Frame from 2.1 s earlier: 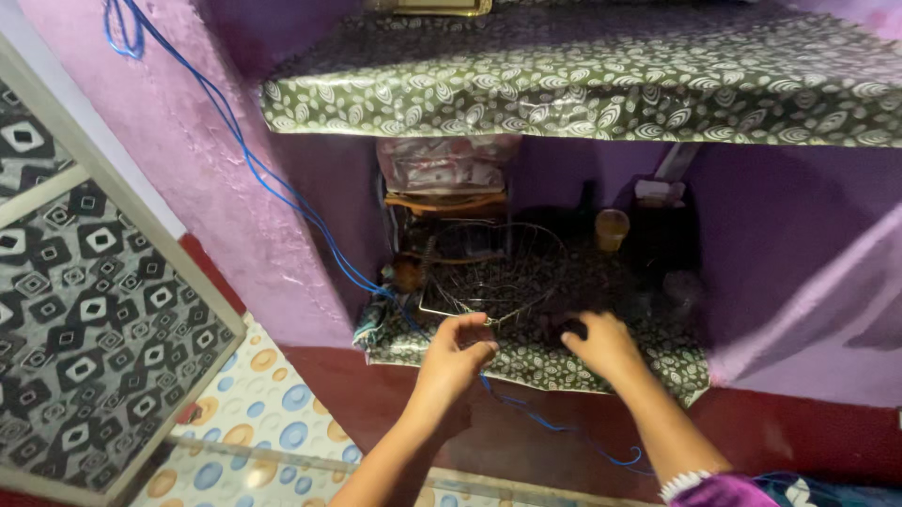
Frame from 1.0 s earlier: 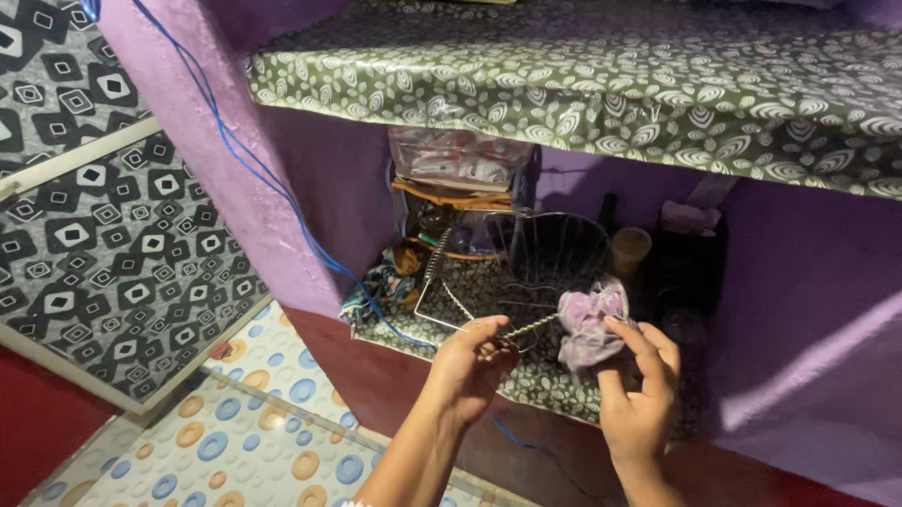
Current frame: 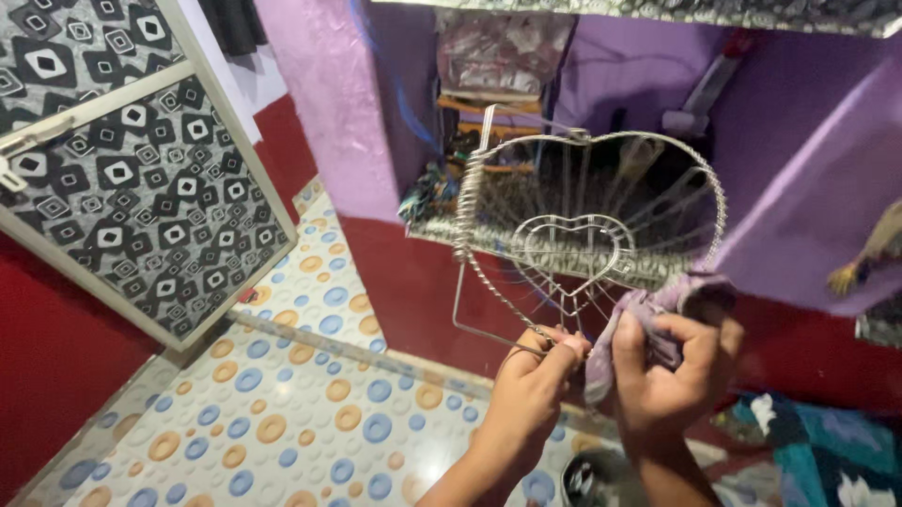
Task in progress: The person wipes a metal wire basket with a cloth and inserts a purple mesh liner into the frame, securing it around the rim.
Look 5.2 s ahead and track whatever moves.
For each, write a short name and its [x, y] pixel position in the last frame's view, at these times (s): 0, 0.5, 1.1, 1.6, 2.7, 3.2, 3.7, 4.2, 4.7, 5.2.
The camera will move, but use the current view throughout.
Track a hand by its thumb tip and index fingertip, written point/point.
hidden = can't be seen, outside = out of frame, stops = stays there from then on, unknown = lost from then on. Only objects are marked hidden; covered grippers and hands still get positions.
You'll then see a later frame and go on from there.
heart-shaped metal wire basket: [585, 228] [390, 335] [201, 408] [186, 386] [193, 386] [217, 387] [228, 396] [276, 407] [286, 407] [276, 404]
purple patterned cloth: [648, 324] [503, 380] [303, 421] [309, 389] [300, 380] [320, 384] [325, 376] [312, 427] [350, 387] [383, 362]
left hand: [573, 346]/[577, 347] [415, 430]/[436, 421] [268, 460]/[282, 453] [269, 459]/[271, 453] [253, 446]/[270, 430] [271, 450]/[270, 451] [266, 453]/[279, 448] [270, 457]/[283, 448] [290, 458]/[302, 452] [295, 481]/[314, 473]
right hand: [624, 316]/[659, 323] [508, 366]/[542, 340] [326, 439]/[307, 402] [317, 390]/[314, 362] [315, 387]/[309, 358] [319, 383]/[321, 359] [327, 385]/[330, 359] [310, 450]/[316, 421] [345, 387]/[352, 366] [376, 362]/[387, 344]

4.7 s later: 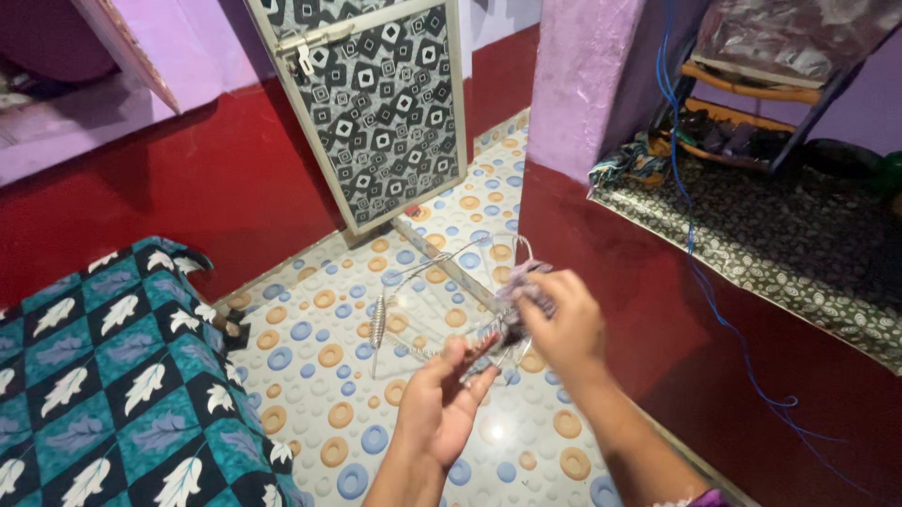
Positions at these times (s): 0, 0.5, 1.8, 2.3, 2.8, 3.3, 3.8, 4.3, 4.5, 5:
heart-shaped metal wire basket: [454, 307] [449, 302] [431, 302] [429, 302] [414, 309] [426, 315] [418, 306] [418, 303] [403, 292] [413, 283]
purple patterned cloth: [521, 299] [545, 287] [509, 335] [502, 330] [500, 312] [467, 349] [466, 356] [456, 366] [474, 336] [465, 352]
left hand: [454, 349]/[462, 348] [460, 368]/[473, 367] [464, 361]/[466, 354] [457, 362]/[457, 359] [441, 365]/[443, 363] [428, 359]/[441, 359] [417, 352]/[425, 348] [426, 358]/[432, 348] [433, 353]/[430, 347] [443, 353]/[437, 349]
right hand: [518, 297]/[525, 281] [541, 284]/[550, 272] [510, 337]/[514, 320] [501, 336]/[504, 318] [505, 313]/[505, 297] [475, 365]/[466, 353] [454, 370]/[465, 352] [454, 366]/[457, 344] [475, 339]/[472, 317] [473, 365]/[462, 341]

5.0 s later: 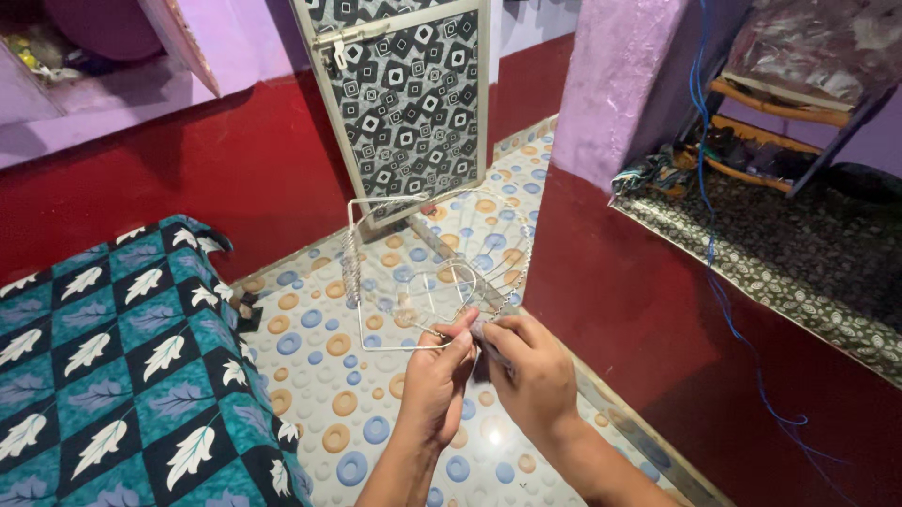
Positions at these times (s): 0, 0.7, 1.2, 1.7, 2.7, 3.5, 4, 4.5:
heart-shaped metal wire basket: [440, 270] [439, 285] [435, 314] [476, 388] [483, 432] [492, 424] [480, 425] [461, 419]
purple patterned cloth: [488, 338] [511, 316] [507, 329] [501, 368] [509, 374] [524, 354] [536, 358] [535, 393]
left hand: [463, 339]/[458, 335] [466, 365]/[462, 359] [448, 357]/[456, 355] [430, 347]/[396, 338] [497, 378]/[489, 371] [498, 371]/[489, 373] [492, 373]/[484, 372] [467, 335]/[450, 361]
right hand: [493, 351]/[486, 327] [516, 316]/[509, 301] [522, 336]/[502, 312] [498, 349]/[506, 347] [527, 394]/[512, 363] [538, 377]/[517, 353] [541, 368]/[528, 347] [537, 402]/[531, 382]

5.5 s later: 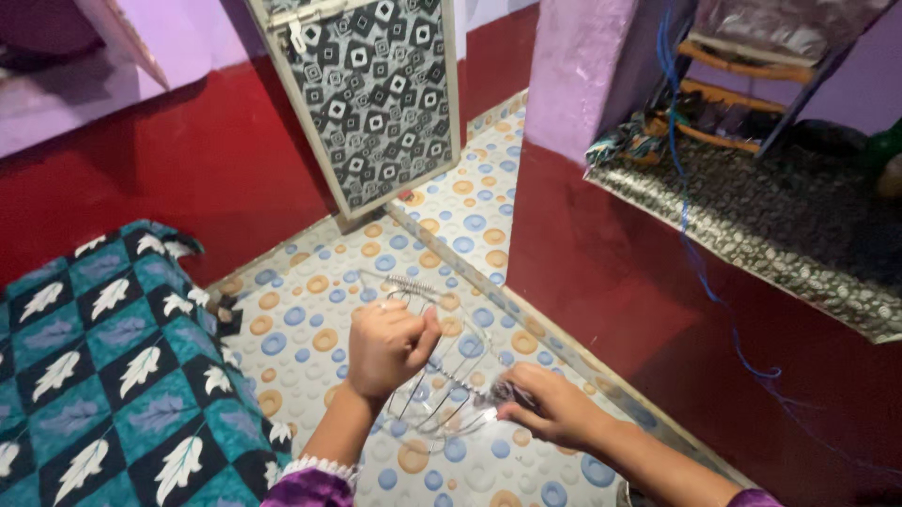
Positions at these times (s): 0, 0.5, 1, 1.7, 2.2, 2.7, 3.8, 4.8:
heart-shaped metal wire basket: [434, 366] [448, 353] [446, 303] [419, 291] [402, 296] [408, 295] [417, 301] [415, 351]
purple patterned cloth: [507, 394] [492, 370] [503, 352] [462, 369] [448, 371] [479, 329] [476, 361] [477, 378]
left hand: [435, 311]/[410, 348] [406, 296]/[360, 307] [409, 338]/[366, 291] [387, 345]/[345, 302] [369, 341]/[325, 311] [373, 345]/[331, 307] [393, 347]/[356, 325] [391, 364]/[367, 341]
right hand: [497, 412]/[499, 387] [475, 382]/[499, 359] [497, 337]/[499, 330] [461, 382]/[460, 360] [450, 392]/[450, 368] [489, 333]/[489, 313] [485, 370]/[480, 347] [480, 385]/[476, 369]

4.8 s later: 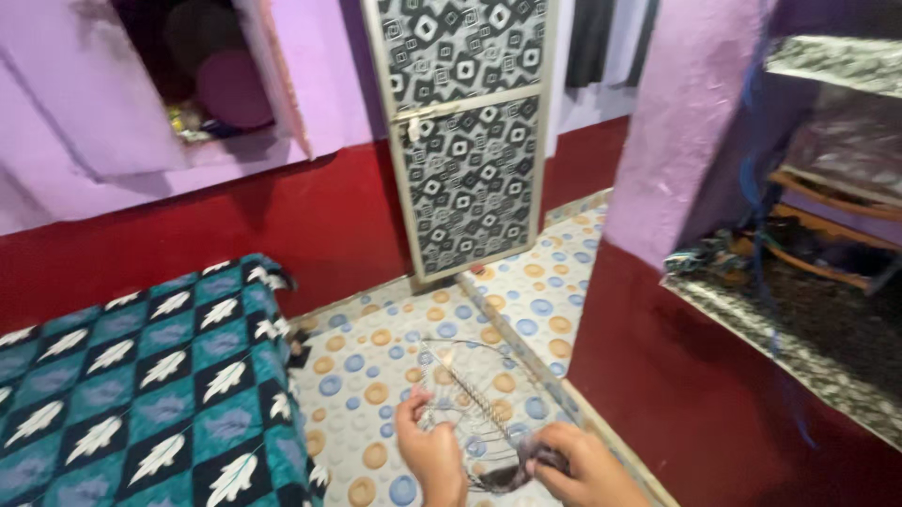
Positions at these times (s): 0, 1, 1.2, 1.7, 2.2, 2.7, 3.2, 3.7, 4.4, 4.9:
heart-shaped metal wire basket: [471, 420] [516, 481] [514, 489] [400, 448] outside [467, 463] [543, 494] [494, 486] [518, 503] outside
purple patterned cloth: [530, 461] [483, 374] [454, 406] [478, 415] [489, 411] [544, 430] [600, 409] [520, 449] [542, 430] [550, 432]
left hand: [446, 427]/[429, 400] [476, 434]/[484, 404] [483, 443]/[491, 431] [477, 442]/[473, 426] [486, 418]/[471, 430] [517, 430]/[504, 425] [506, 442]/[511, 422] [509, 434]/[514, 421] [519, 431]/[523, 410] [525, 438]/[531, 417]
right hand: [532, 468]/[530, 451] [511, 416]/[489, 385] [494, 420]/[465, 401] [492, 421]/[484, 413] [500, 410]/[491, 403] [545, 378]/[543, 378] [617, 370]/[596, 367] [531, 429]/[534, 414] [541, 395]/[541, 380] [550, 387]/[556, 378]

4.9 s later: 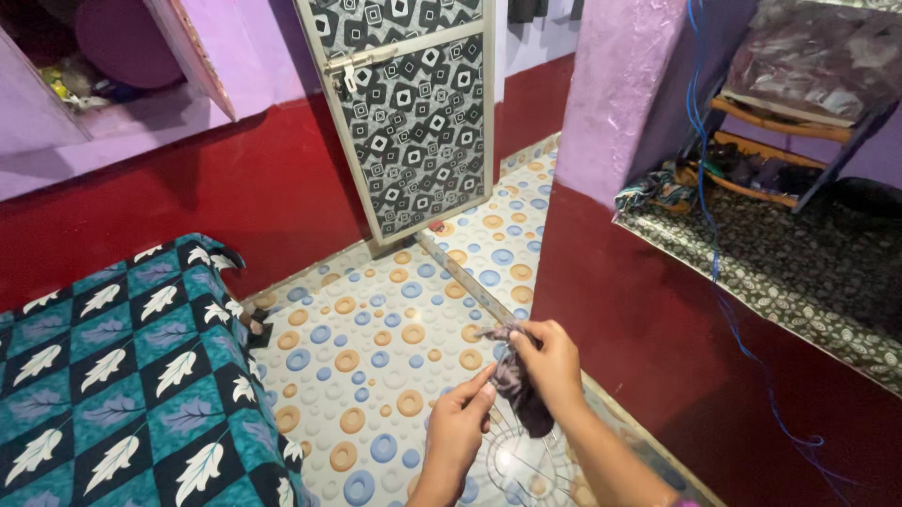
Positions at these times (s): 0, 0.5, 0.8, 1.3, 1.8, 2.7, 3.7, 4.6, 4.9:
heart-shaped metal wire basket: [505, 453] [491, 451] [498, 452] [483, 450] [505, 458] [469, 395] [465, 373] [509, 385] [505, 417]
purple patterned cloth: [517, 377] [523, 389] [518, 393] [518, 396] [497, 386] [503, 418] [518, 392] [531, 386] [517, 380]
left hand: [493, 387]/[498, 366] [490, 395]/[494, 374] [487, 397]/[491, 376] [492, 402]/[494, 380] [491, 395]/[492, 378] [473, 351]/[476, 327] [507, 328]/[517, 333] [496, 356]/[501, 357] [500, 367]/[503, 364]
right hand: [514, 334]/[519, 325] [518, 362]/[516, 341] [510, 364]/[516, 346] [509, 372]/[515, 356] [511, 378]/[509, 358] [510, 374]/[500, 365] [532, 343]/[528, 336] [524, 406]/[533, 388] [516, 379]/[523, 361]

